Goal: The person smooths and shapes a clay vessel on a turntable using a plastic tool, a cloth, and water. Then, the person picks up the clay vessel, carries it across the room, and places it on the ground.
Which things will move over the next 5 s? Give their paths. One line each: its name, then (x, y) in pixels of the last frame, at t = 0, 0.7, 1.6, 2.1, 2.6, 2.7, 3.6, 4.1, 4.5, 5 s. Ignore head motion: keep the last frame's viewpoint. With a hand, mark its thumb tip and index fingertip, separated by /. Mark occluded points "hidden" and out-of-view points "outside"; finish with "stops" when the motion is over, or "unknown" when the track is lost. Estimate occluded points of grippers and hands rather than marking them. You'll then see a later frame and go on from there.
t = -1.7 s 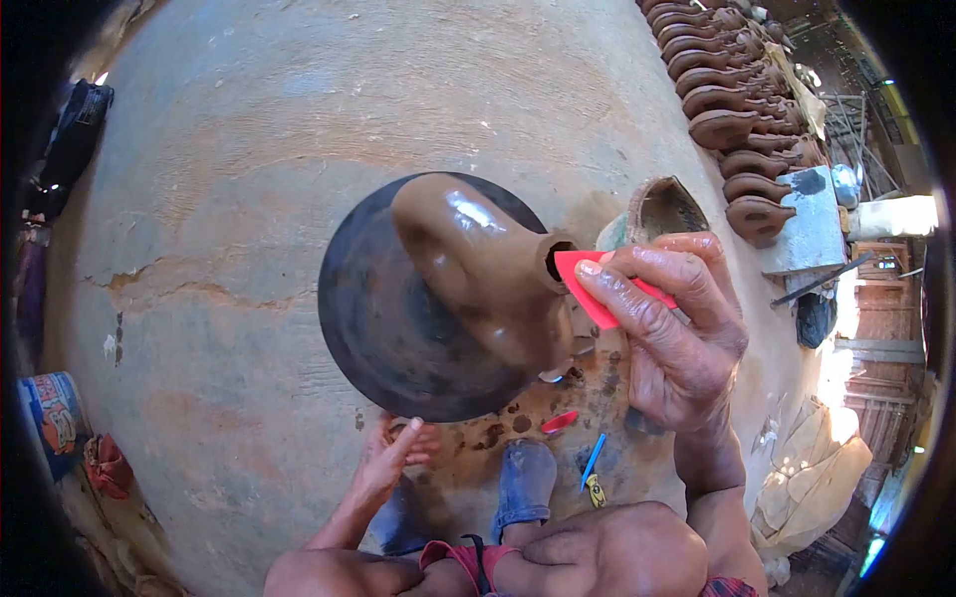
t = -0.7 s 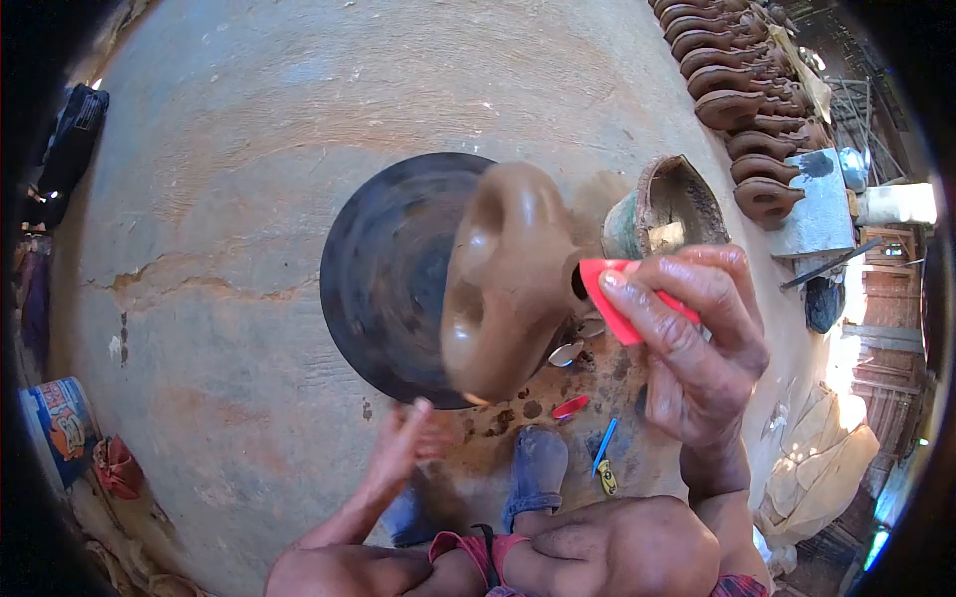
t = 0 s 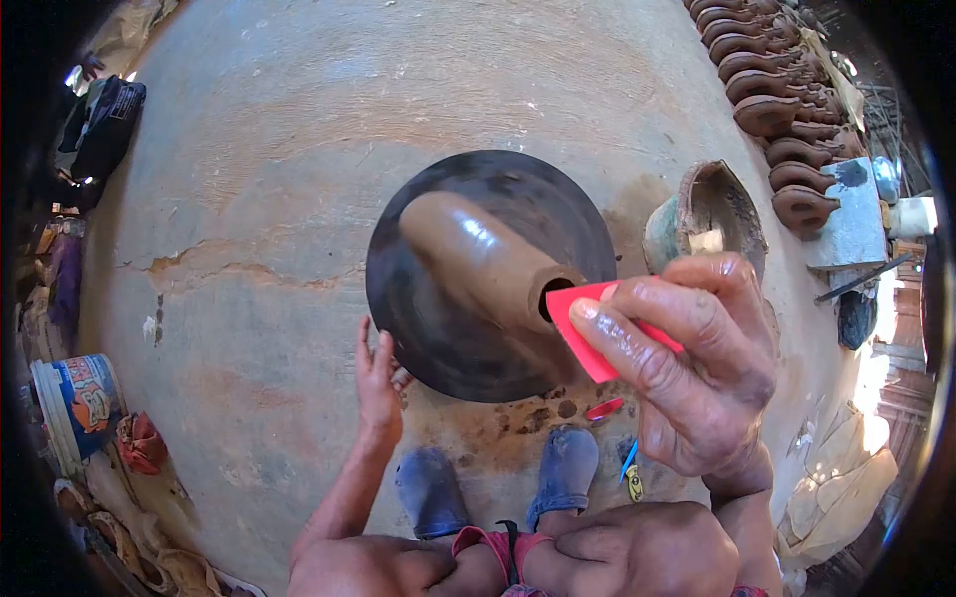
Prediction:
round black turntable: (490, 276) (490, 278) (494, 281) (494, 286) (494, 283) (495, 283) (491, 280) (493, 281) (492, 280) (506, 329)
brown clay vessel with two holes and a spout: (493, 278) (543, 251) (505, 228) (518, 228) (501, 220) (500, 219) (488, 217) (498, 220) (479, 237) (508, 300)
pink-red plastic card scraper: (602, 328) hidden (666, 403) stops
translucent white plastic scraper: (602, 357) (602, 357) (602, 357) (622, 353) (684, 299) (683, 283) (596, 252) (665, 263) (595, 207) (644, 238)
left hand: (383, 334)/(376, 319) (391, 334)/(376, 315) (421, 365)/(387, 342) (453, 384)/(409, 357) (508, 405)/(493, 394) (506, 406)/(493, 397) (419, 354)/(408, 341) (432, 365)/(415, 349) (402, 353)/(372, 327) (466, 420)/(398, 296)
right hand: (618, 363)/(589, 308) (738, 319)/(739, 288) (619, 375)/(622, 365) (608, 369)/(612, 363) (686, 310)/(694, 302) (684, 291)/(695, 281) (611, 267)/(580, 268) (669, 278)/(673, 256) (612, 235)/(608, 196) (655, 254)/(658, 203)

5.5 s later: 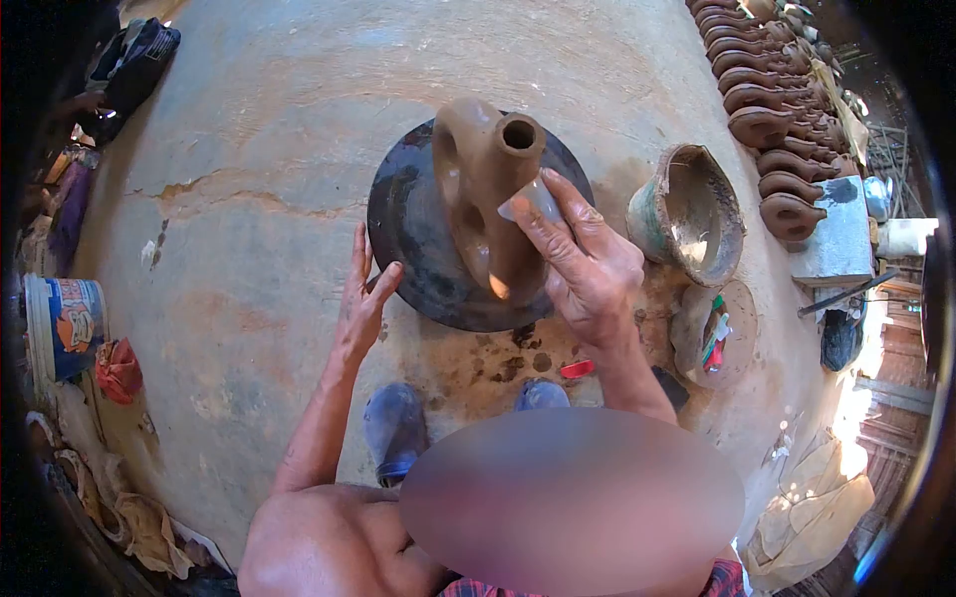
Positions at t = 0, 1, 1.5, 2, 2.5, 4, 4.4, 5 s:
brown clay vessel with two holes and a spout: (488, 197) (498, 198) (499, 201) (499, 205) (513, 205) (519, 166) (495, 158) (478, 165)
translucent white plastic scraper: (529, 201) (579, 280) (589, 244) (590, 190) (615, 184) (574, 282) (596, 290) (591, 305)
left hand: (395, 262)/(362, 227) (462, 324)/(385, 281) (424, 294)/(396, 276) (405, 284)/(380, 264) (433, 309)/(406, 284) (481, 334)/(466, 317) (394, 267)/(374, 251) (415, 285)/(396, 269)
right hand: (553, 231)/(523, 198) (589, 302)/(567, 281) (599, 253)/(600, 239) (598, 192)/(600, 161) (618, 201)/(635, 173) (589, 293)/(587, 276) (609, 288)/(612, 271) (468, 224)/(489, 248)

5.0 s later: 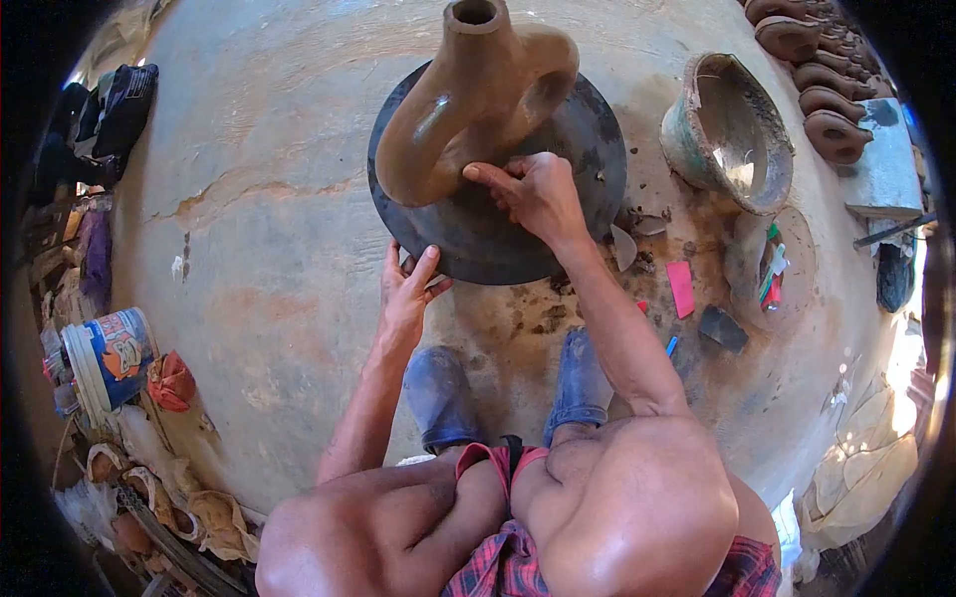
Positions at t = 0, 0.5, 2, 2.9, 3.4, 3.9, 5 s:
brown clay vessel with two holes and a spout: (472, 104) (474, 105) (492, 122) stops
left hand: (431, 245)/(412, 231) (423, 243)/(409, 227) (386, 341)/(378, 326) (446, 480)/(444, 483) (396, 480)/(397, 464) outside outside
right hand: (471, 170)/(503, 192) (489, 146)/(535, 154) (679, 257)/(672, 242) (487, 404)/(480, 382) (487, 489)/(489, 446) unknown

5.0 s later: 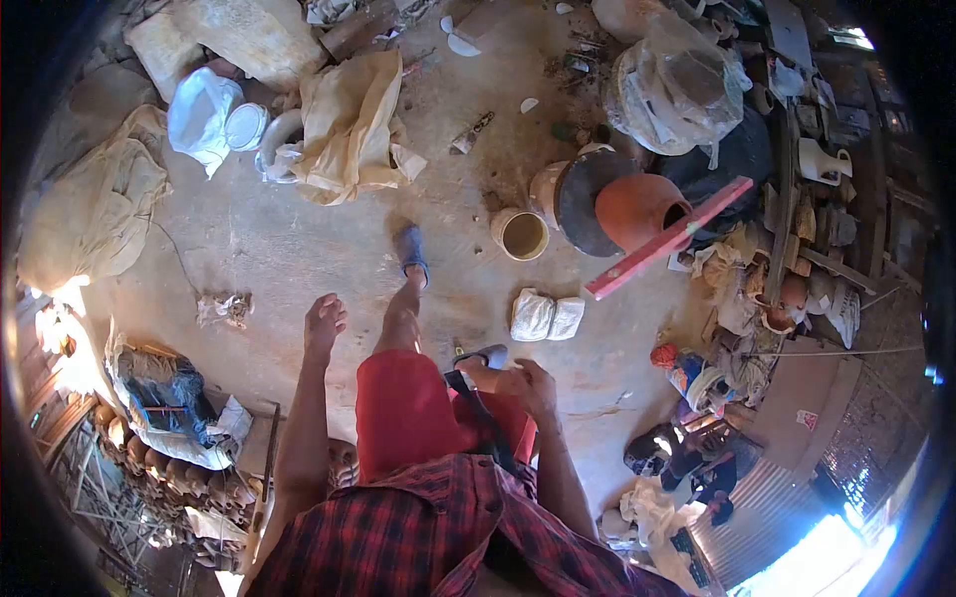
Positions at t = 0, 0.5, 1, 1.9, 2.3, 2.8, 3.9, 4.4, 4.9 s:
small clay-stained cloth: (491, 201) (483, 191) (486, 206) (642, 457) (556, 512) (523, 503) (462, 464) (456, 442) (453, 441)
left hand: (336, 303)/(335, 295) (432, 267)/(432, 260) (439, 276)/(438, 272) (579, 373)/(579, 363) (587, 342)/(585, 336) (625, 433)/(625, 427) (557, 421)/(556, 420) (571, 419)/(571, 418) (566, 413)/(565, 412)
right hand: (512, 371)/(518, 361) (483, 197)/(488, 195) (486, 217)/(485, 212) (609, 437)/(617, 433) (533, 496)/(534, 492) (507, 493)/(508, 492) (454, 452)/(449, 453) (447, 434)/(445, 433) (443, 433)/(441, 434)

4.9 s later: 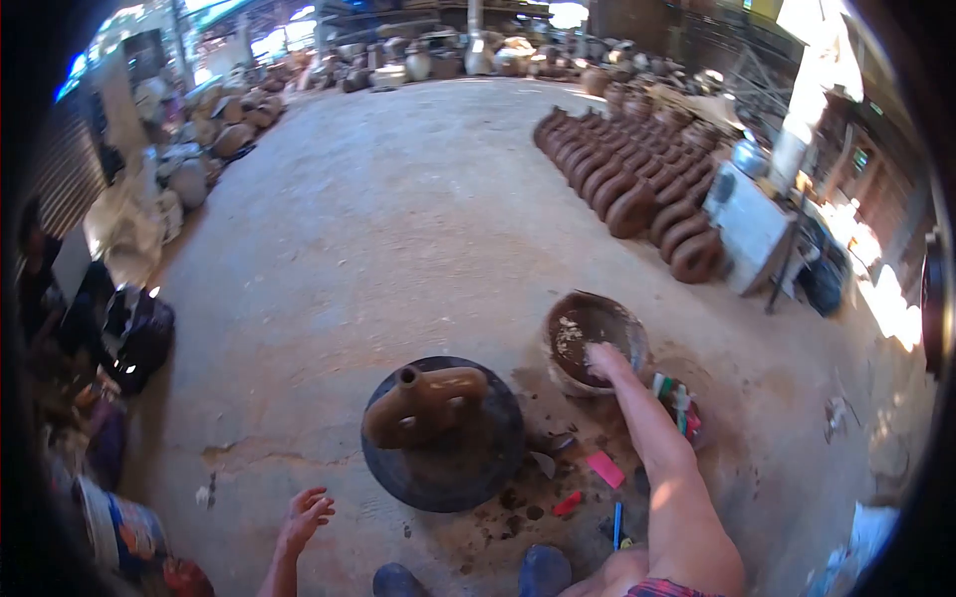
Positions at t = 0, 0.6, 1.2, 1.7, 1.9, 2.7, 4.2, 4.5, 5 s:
small clay-stained cloth: (592, 366) (599, 357) (590, 345) (594, 341) (596, 329) (631, 251) (599, 321) (440, 354) (412, 384)
left hand: (326, 499)/(324, 489) (330, 513)/(330, 503) (332, 517)/(330, 507) (337, 521)/(337, 513) (336, 521)/(335, 512) (334, 521)/(334, 512) (364, 440)/(368, 438) (371, 435)/(368, 431) (384, 467)/(380, 462)
right hand: (593, 367)/(592, 362) (592, 352)/(598, 354) (600, 354)/(590, 349) (594, 347)/(589, 345) (584, 326)/(600, 330) (620, 240)/(632, 252) (587, 323)/(590, 310) (440, 358)/(430, 343) (426, 389)/(402, 374)

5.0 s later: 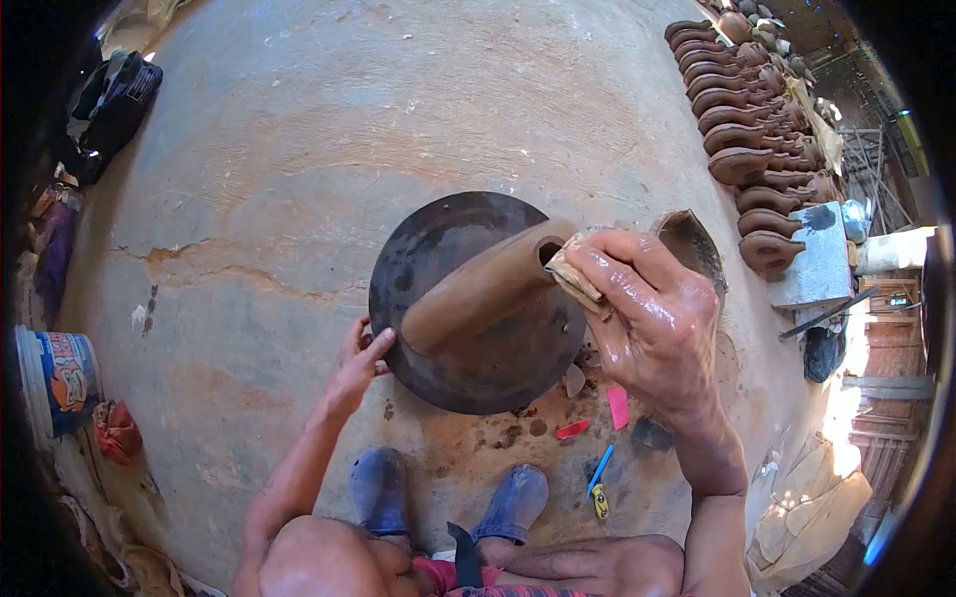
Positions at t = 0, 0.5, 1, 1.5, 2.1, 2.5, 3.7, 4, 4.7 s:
brown clay vessel with two holes and a spout: (487, 288) (494, 307) (532, 311) (497, 275) (494, 312) (535, 288) (533, 287) (492, 285) (496, 311)
small clay-stained cloth: (577, 275) (566, 324) (612, 309) (595, 270) (574, 332) (609, 287) (610, 294) (578, 271) (572, 316)
left hand: (392, 331)/(383, 315) (372, 313)/(361, 301) (386, 299)/(385, 293) (384, 329)/(377, 319) (371, 305)/(364, 299) (414, 373)/(403, 360) (362, 302)/(351, 296) (429, 392)/(428, 394) (389, 321)/(385, 313)
right hand: (591, 291)/(575, 254) (584, 344)/(566, 299) (635, 325)/(614, 287) (616, 288)/(587, 243) (603, 358)/(581, 312) (630, 310)/(611, 271) (644, 322)/(609, 277) (619, 293)/(578, 259) (594, 348)/(559, 312)

